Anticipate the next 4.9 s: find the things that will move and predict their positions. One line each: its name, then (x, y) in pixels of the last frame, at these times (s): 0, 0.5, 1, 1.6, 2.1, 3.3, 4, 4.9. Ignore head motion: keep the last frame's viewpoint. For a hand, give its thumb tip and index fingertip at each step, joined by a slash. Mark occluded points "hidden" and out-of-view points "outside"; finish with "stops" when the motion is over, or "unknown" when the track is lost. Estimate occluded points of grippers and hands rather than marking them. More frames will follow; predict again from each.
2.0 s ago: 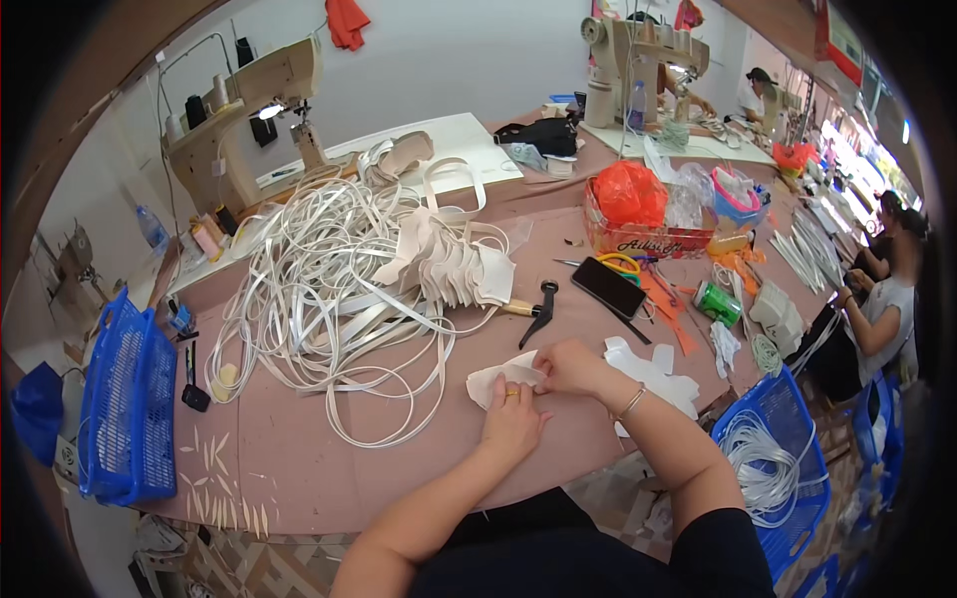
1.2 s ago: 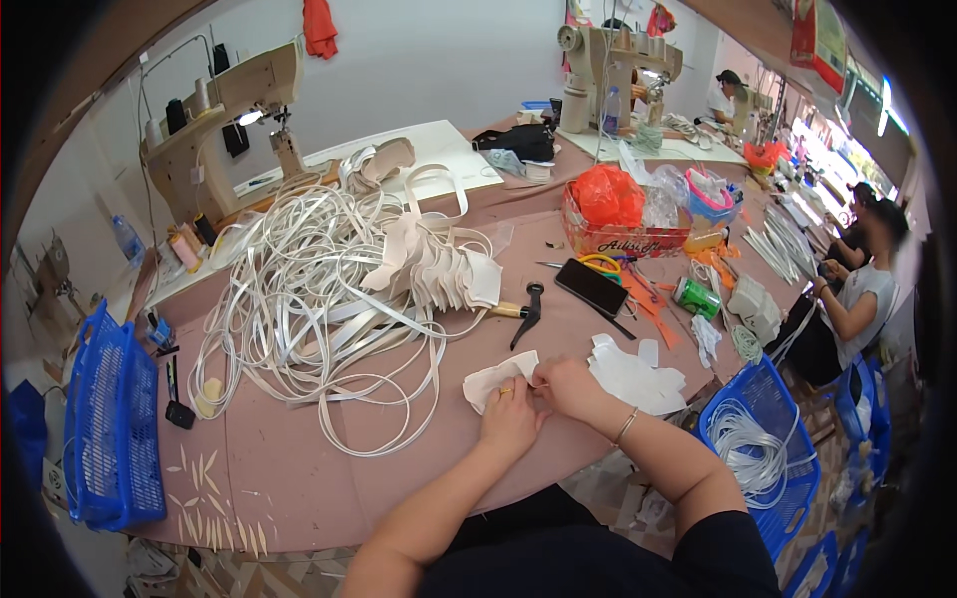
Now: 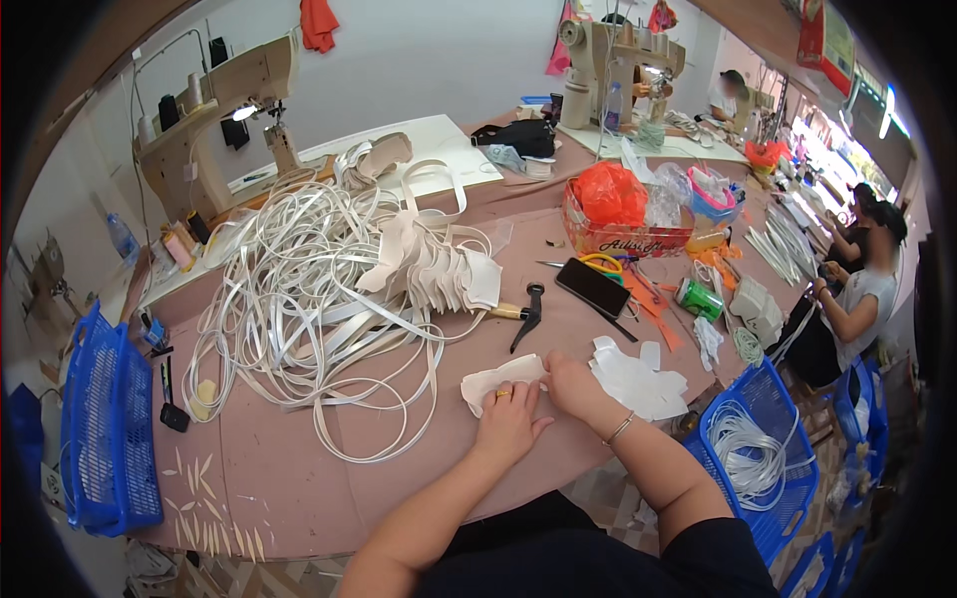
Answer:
beige shoe heel piece with white backing: (501, 381) (506, 377) (516, 367) (502, 397) (493, 378) (460, 383) (492, 417) (481, 410)
left hand: (550, 420)/(535, 381) (510, 410)/(508, 387) (502, 398)/(498, 383) (481, 385)/(486, 377) (467, 340)/(476, 346) (470, 405)/(462, 389) (490, 449)/(479, 431) (475, 426)/(468, 420)
right hand: (545, 380)/(552, 369) (540, 404)/(534, 384) (507, 386)/(492, 366) (489, 407)/(481, 388) (488, 389)/(490, 386) (483, 375)/(475, 381) (476, 358)/(478, 361) (483, 367)/(477, 373)

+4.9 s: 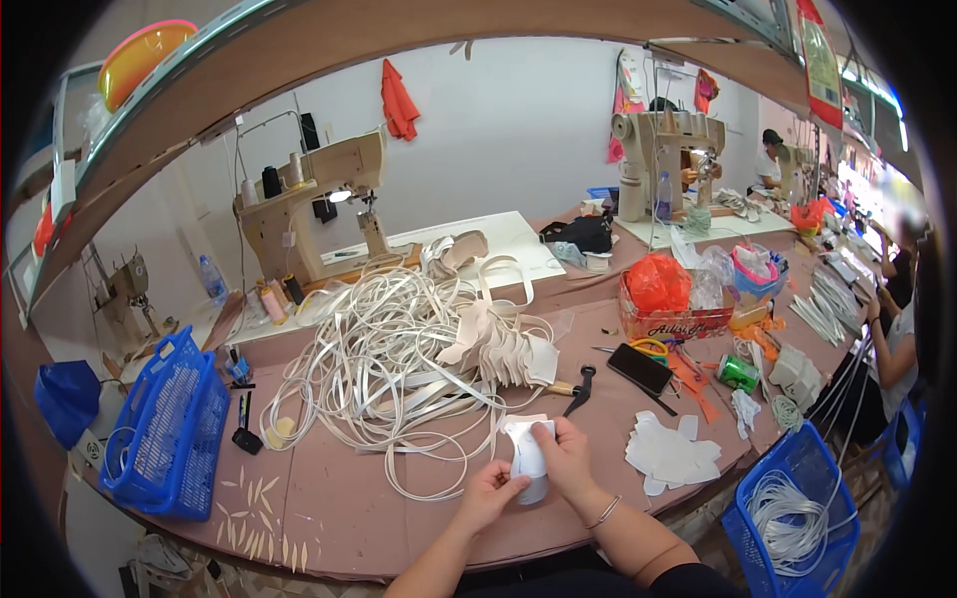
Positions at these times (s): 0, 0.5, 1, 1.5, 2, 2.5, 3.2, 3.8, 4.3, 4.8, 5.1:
beige shoe heel piece with white backing: (528, 454) (527, 452) (552, 444) (391, 376) (337, 452) stops
beige shoe heel piece with white backing: (543, 360) (543, 360) (543, 360) (543, 360) (543, 360) (543, 357) (544, 354) (540, 356) (551, 409) (516, 511) (497, 514)
left hand: (524, 476)/(519, 472) (523, 476)/(521, 474) (532, 489)/(531, 488) (411, 416)/(412, 412) (356, 479)/(335, 464) (529, 386)/(531, 356) (519, 393)/(529, 363) (516, 388)/(523, 366) (549, 404)/(551, 391) (491, 497)/(486, 480) (421, 528)/(421, 522)
right hand: (536, 427)/(531, 433) (531, 458)/(523, 449) (550, 455)/(544, 445) (539, 504)/(540, 490) (544, 414)/(550, 391) (541, 384)/(537, 360) (537, 350)/(547, 335) (599, 306)/(602, 295) (578, 405)/(575, 397) (560, 487)/(563, 472) (572, 473)/(574, 462)

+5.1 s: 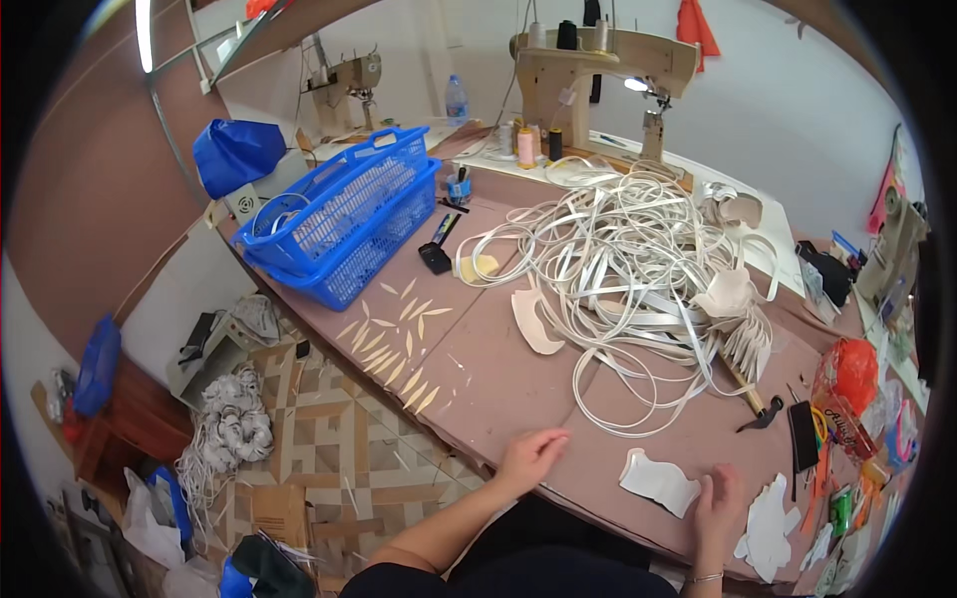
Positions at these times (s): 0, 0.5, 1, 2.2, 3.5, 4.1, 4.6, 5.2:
small pale yellow tapered strip: hidden hidden hidden (606, 400) (676, 497) (656, 496) stops
left hand: (563, 442)/(566, 435) (418, 324)/(416, 323) (419, 324)/(415, 325) (583, 403)/(590, 400) (646, 484)/(664, 467) (649, 487)/(666, 488) (645, 483)/(661, 488) (640, 483)/(658, 489)
right hand: (708, 484)/(716, 475) (723, 498)/(726, 492) (711, 501)/(716, 496) (621, 409)/(627, 403) (689, 510)/(688, 506) (662, 510)/(662, 508) stops

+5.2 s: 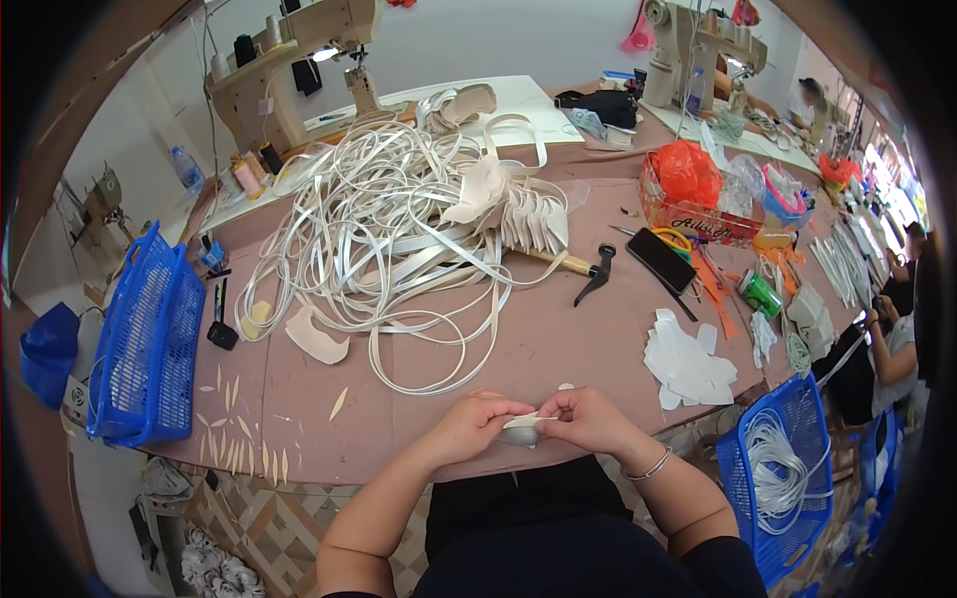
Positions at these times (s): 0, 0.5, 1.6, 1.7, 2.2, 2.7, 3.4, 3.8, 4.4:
beige shoe heel piece with white backing: (520, 431) (518, 430) (527, 420) (527, 422) (527, 423) (534, 419) (513, 367) stops
small pale yellow tapered strip: (525, 420) (523, 420) (523, 415) (521, 416) (522, 417) (524, 416) (526, 368) (529, 374) (527, 378)
left hand: (504, 418)/(527, 411) (501, 418)/(526, 410) (519, 427)/(517, 414) (517, 427)/(514, 415) (517, 430)/(515, 416) (521, 430)/(519, 412) (507, 376)/(496, 364) (506, 375)/(500, 370) (505, 379)/(497, 374)
right hand: (540, 426)/(540, 423) (540, 426)/(542, 423) (546, 422)/(548, 419) (544, 420)/(545, 419) (543, 417)/(543, 420) (552, 413)/(556, 385) (547, 384)/(546, 371) (547, 390)/(547, 376) (546, 396)/(544, 382)

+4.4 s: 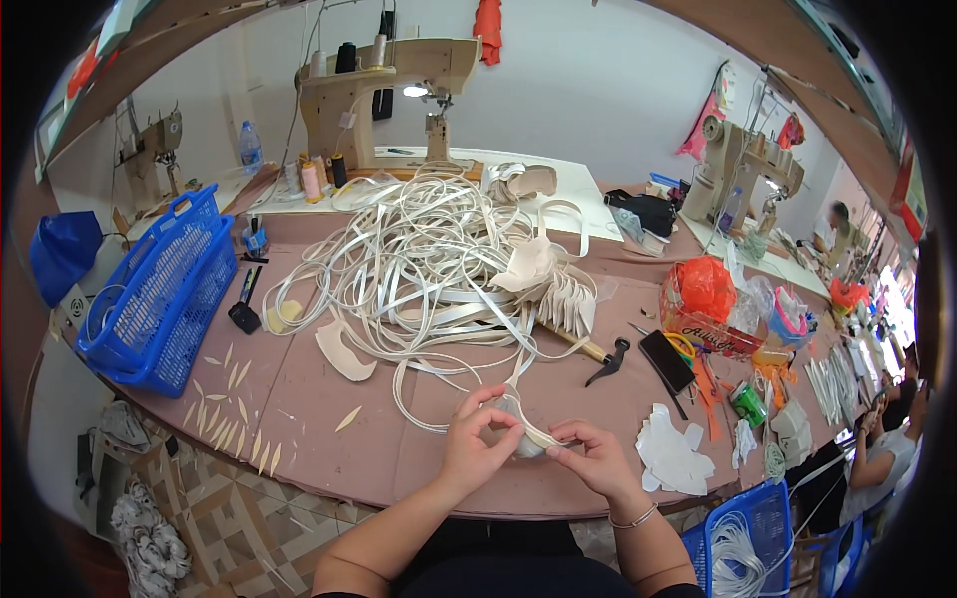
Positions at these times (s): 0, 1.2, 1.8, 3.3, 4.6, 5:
beige shoe heel piece with white backing: (525, 431) (529, 458) (522, 449) (519, 447) (522, 451) (542, 418)
small pale yellow tapered strip: (538, 435) (531, 450) hidden hidden hidden (524, 412)
white rounded stiffener sheet: hidden hidden hidden hidden (596, 460) (588, 439)
left hand: (519, 431)/(513, 426) (517, 454)/(521, 420) (512, 460)/(513, 427) (636, 451)/(643, 437) (517, 441)/(522, 416) (532, 432)/(532, 397)
right hand: (551, 453)/(551, 441) (549, 467)/(545, 454) (638, 447)/(645, 434) (736, 463)/(732, 454) (605, 459)/(600, 457) (595, 442)/(594, 440)

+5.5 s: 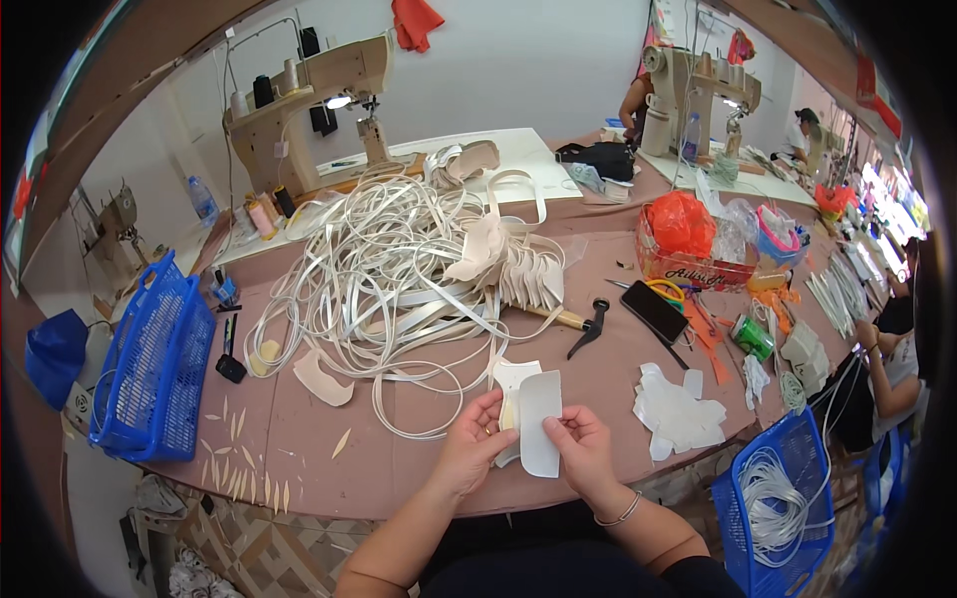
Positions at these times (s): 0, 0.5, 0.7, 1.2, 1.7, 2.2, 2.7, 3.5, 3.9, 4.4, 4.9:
small pale yellow tapered strip: (508, 413) (507, 415) (506, 415) (504, 417) (504, 420) (500, 425) (491, 424) (477, 423) hidden hidden hidden
white rounded stiffener sheet: (540, 425) (535, 427) (534, 429) (532, 429) (532, 429) (529, 433) (518, 428) (503, 426) (511, 433) stops
left hand: (516, 432)/(505, 391) (513, 436)/(504, 395) (512, 436)/(503, 396) (510, 438)/(501, 398) (512, 442)/(502, 397) (519, 443)/(499, 393) (513, 434)/(497, 394) (497, 427)/(490, 404) (506, 434)/(500, 412) (503, 427)/(493, 407) (488, 426)/(492, 411)
right hand: (550, 421)/(550, 417) (544, 425)/(545, 420) (544, 426)/(545, 421) (543, 427)/(543, 421) (540, 428)/(541, 422) (538, 433)/(538, 426) (525, 438)/(527, 429) (519, 437)/(526, 424) (513, 429)/(517, 410) (514, 421)/(534, 396) (514, 427)/(520, 419)

